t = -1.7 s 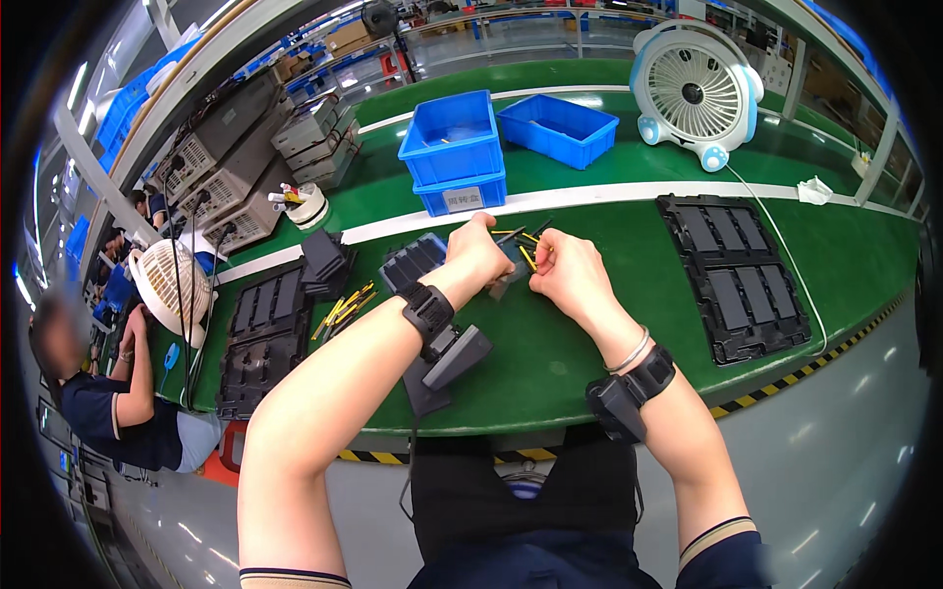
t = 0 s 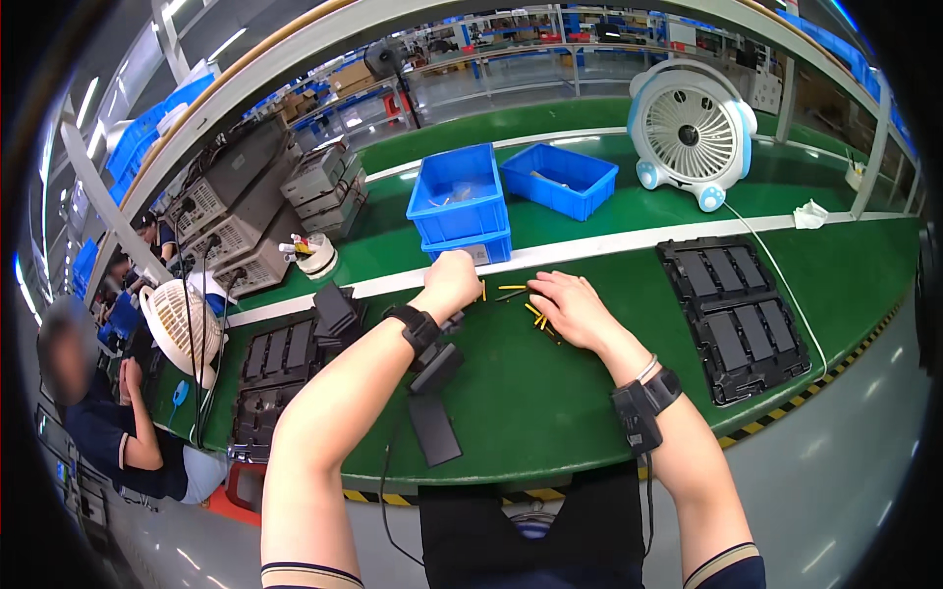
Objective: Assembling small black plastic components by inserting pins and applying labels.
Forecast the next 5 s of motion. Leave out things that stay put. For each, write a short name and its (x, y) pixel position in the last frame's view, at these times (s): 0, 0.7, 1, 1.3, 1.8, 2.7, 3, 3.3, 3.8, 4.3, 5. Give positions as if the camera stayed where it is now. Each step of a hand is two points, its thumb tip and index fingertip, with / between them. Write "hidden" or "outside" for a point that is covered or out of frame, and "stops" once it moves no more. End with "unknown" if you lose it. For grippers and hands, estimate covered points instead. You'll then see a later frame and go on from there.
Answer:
black rectangular battery: (433, 428) (433, 428) (433, 428) (433, 428) (433, 428) (433, 428) (433, 428) (433, 428) (429, 420) (447, 406) (445, 402)
thin black adhesive strip: hidden (509, 334) (499, 331) (502, 325) (531, 285) (531, 291) (528, 287) (524, 292) (495, 308) (449, 332) (441, 375)
yellow backing strip: hidden (518, 332) (497, 330) (494, 324) (444, 177) (523, 354) (442, 161) hidden hidden hidden hidden
left hand: (475, 284)/(463, 278) (486, 337)/(483, 311) (482, 329)/(484, 302) (486, 315)/(489, 292) (429, 186)/(428, 175) (509, 357)/(502, 353) (439, 172)/(430, 171) (420, 185)/(414, 179) (456, 429)/(408, 364) (455, 411)/(444, 392) (456, 408)/(439, 372)
right hand: (535, 301)/(534, 284) (506, 338)/(510, 328) (506, 337)/(507, 315) (509, 333)/(501, 316) (534, 292)/(534, 273) (534, 297)/(536, 281) (534, 295)/(532, 280) (530, 297)/(531, 289) (505, 311)/(501, 298) (463, 337)/(460, 328) (456, 378)/(451, 367)

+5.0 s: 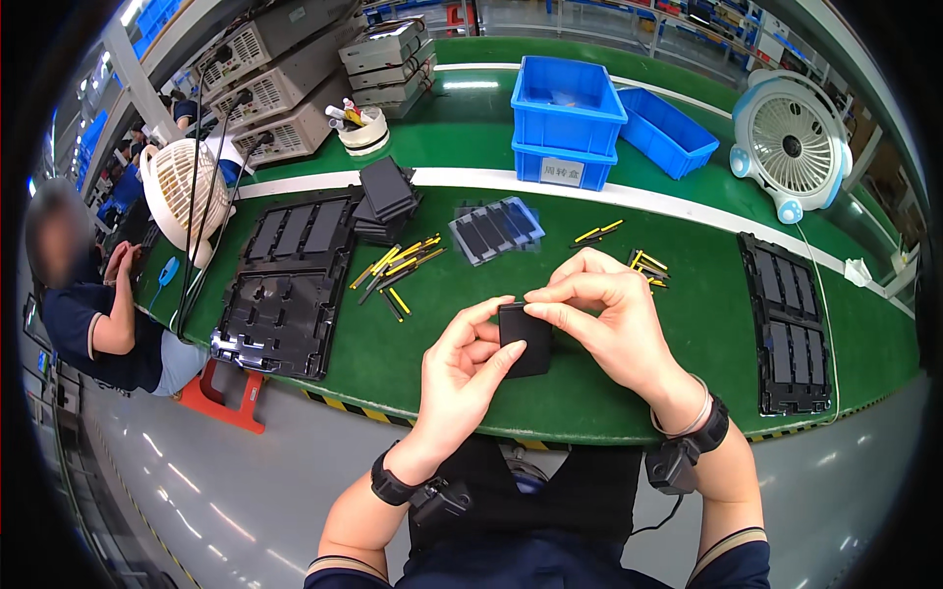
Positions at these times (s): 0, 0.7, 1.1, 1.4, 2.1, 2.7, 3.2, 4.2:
black rectangular battery: (525, 340) (525, 340) (525, 335) (520, 344) (517, 344) (516, 335) (520, 333) (507, 358)
thin black adhesive strip: (519, 303) (515, 306) (519, 299) (529, 302) (527, 301) (513, 292) (519, 289) (532, 319)
left hand: (520, 347)/(508, 298) (519, 347)/(509, 300) (514, 345)/(500, 293) (519, 306)/(517, 294) (516, 299)/(511, 297) (479, 303)/(480, 298) (506, 330)/(498, 282) (501, 346)/(513, 302)
right hand: (537, 311)/(533, 296) (532, 308)/(533, 303) (535, 322)/(536, 303) (531, 323)/(531, 305) (532, 320)/(528, 304) (531, 315)/(534, 293) (531, 316)/(527, 288) (555, 331)/(541, 313)

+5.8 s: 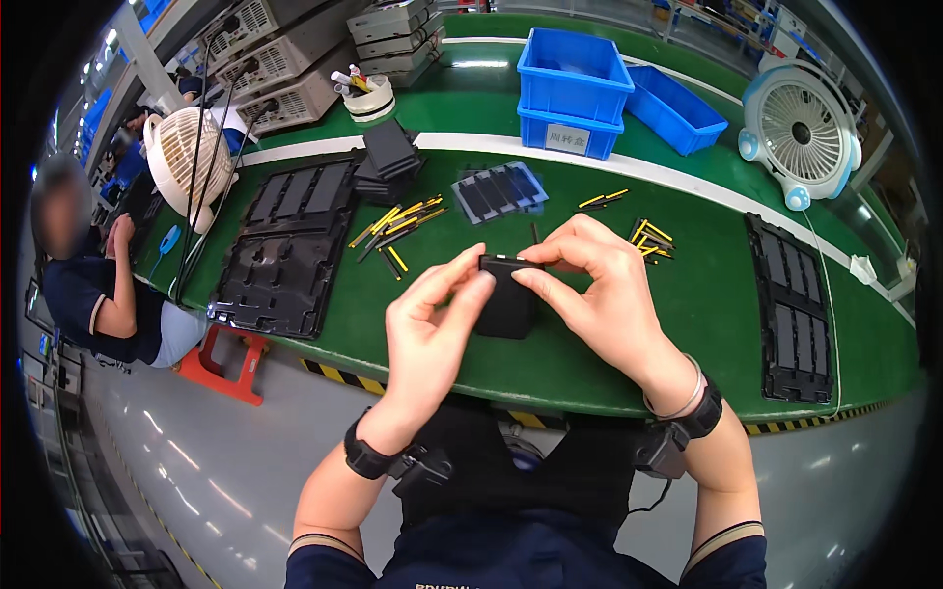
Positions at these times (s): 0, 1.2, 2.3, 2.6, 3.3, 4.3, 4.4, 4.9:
black rectangular battery: (505, 299) (494, 300) (505, 305) (503, 314) (495, 303) (495, 303) (493, 303) (487, 309)
left hand: (484, 284)/(484, 257) (501, 304)/(489, 251) (498, 262)/(493, 264) (507, 257)/(506, 254) (497, 286)/(494, 247) (505, 298)/(500, 251) (500, 297)/(492, 247) (501, 305)/(492, 258)

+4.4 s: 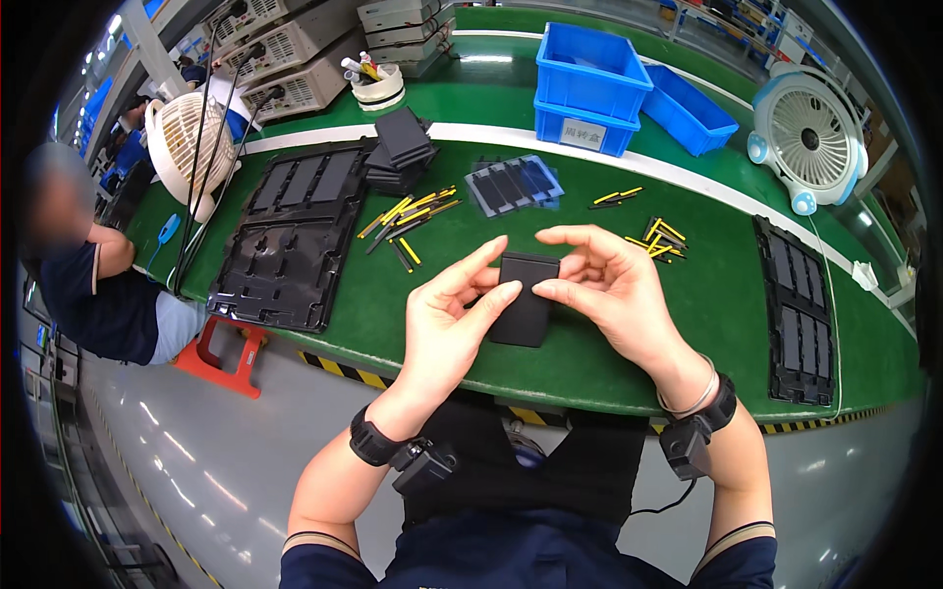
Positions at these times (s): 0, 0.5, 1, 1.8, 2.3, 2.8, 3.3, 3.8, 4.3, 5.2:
black rectangular battery: (525, 300) (518, 305) (505, 311) (534, 312) (471, 287) (498, 306) stops
clear film with black label: hidden hidden hidden hidden (517, 183) (520, 184) (515, 183) (589, 281) (581, 304) (581, 323)
left hand: (515, 293)/(507, 242) (516, 302)/(506, 253) (513, 305)/(508, 257) (507, 305)/(500, 255) (452, 283)/(441, 245) (496, 212)/(500, 190) (491, 207)/(501, 189) (527, 292)/(555, 283) (537, 264)/(536, 248) (508, 220)/(509, 188)
right hand: (544, 289)/(539, 254) (541, 288)/(542, 257) (532, 293)/(528, 257) (529, 290)/(523, 260) (560, 245)/(566, 207) (577, 228)/(567, 216) (579, 224)/(570, 216) (606, 215)/(565, 235) (564, 262)/(549, 252) (563, 288)/(567, 262)

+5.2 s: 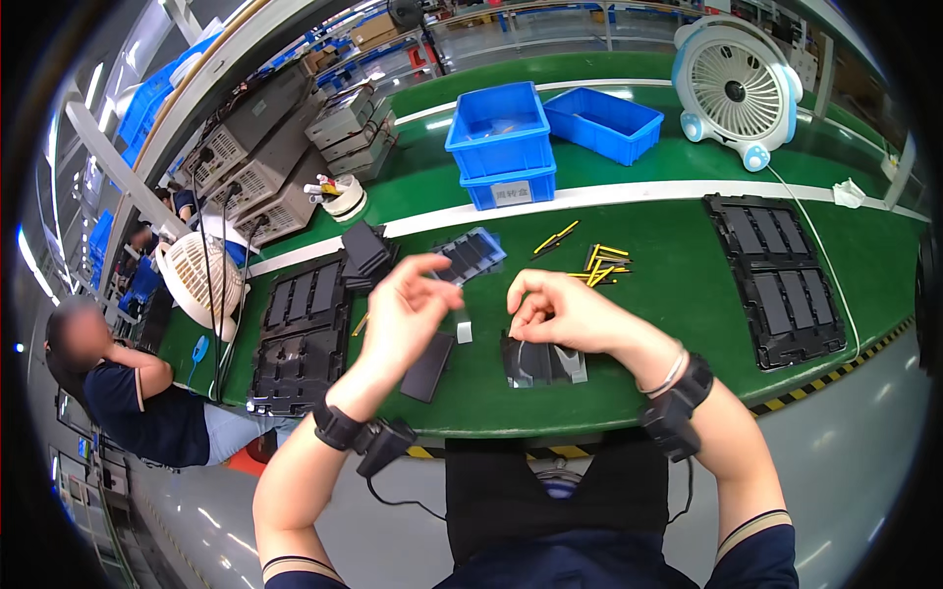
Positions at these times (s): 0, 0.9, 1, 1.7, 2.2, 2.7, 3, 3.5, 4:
black rectangular battery: (427, 367) hidden hidden (420, 362) (436, 336) (428, 342) stops
translucent blue liner strip: (463, 320) (531, 254) stops
bunch of yellow and black strips: (603, 265) (603, 265) (603, 265) (596, 246) (620, 254) stops
left hand: (458, 293)/(455, 266) (506, 238)/(507, 223) (500, 248)/(499, 231) (432, 372)/(420, 345) (463, 334)/(456, 312) (461, 315)/(460, 314) (438, 305)/(448, 306) (444, 339)/(476, 316) (446, 344)/(435, 289)
right hand: (519, 335)/(517, 312) (580, 275)/(582, 231) (578, 277)/(579, 227) (584, 239)/(587, 231) (485, 325)/(482, 312) (479, 328)/(477, 308) (480, 317)/(477, 295) (484, 321)/(475, 295) (479, 328)/(470, 297)

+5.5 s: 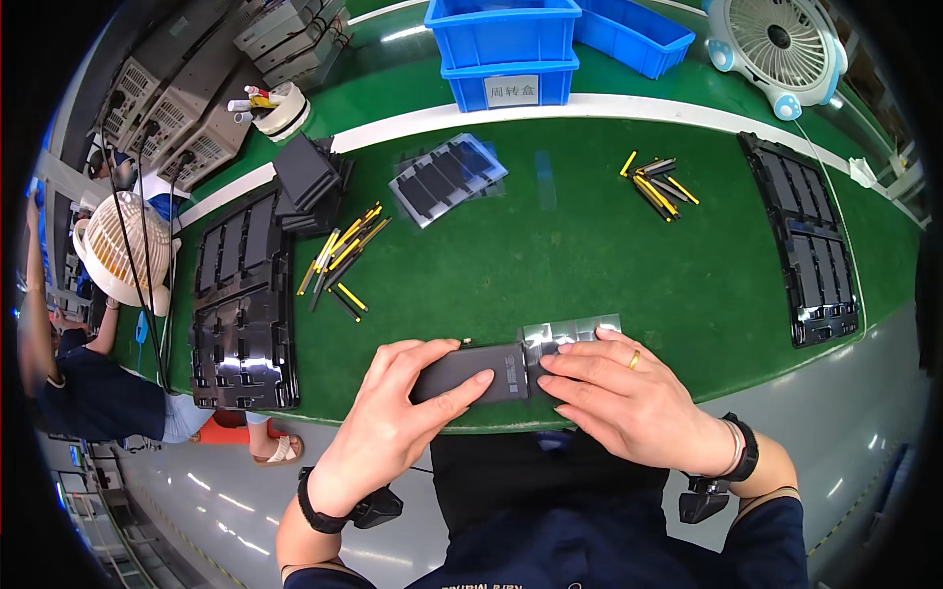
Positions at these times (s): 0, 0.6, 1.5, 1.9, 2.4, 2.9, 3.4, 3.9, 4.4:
black rectangular battery: (471, 375) (471, 376) (471, 378) (472, 376) (501, 377) (528, 435) (527, 435) (519, 408) (516, 421)
clear film with black label: (569, 350) (569, 349) (569, 347) (571, 347) (549, 328) (522, 404) (509, 418) (468, 377) (501, 398)

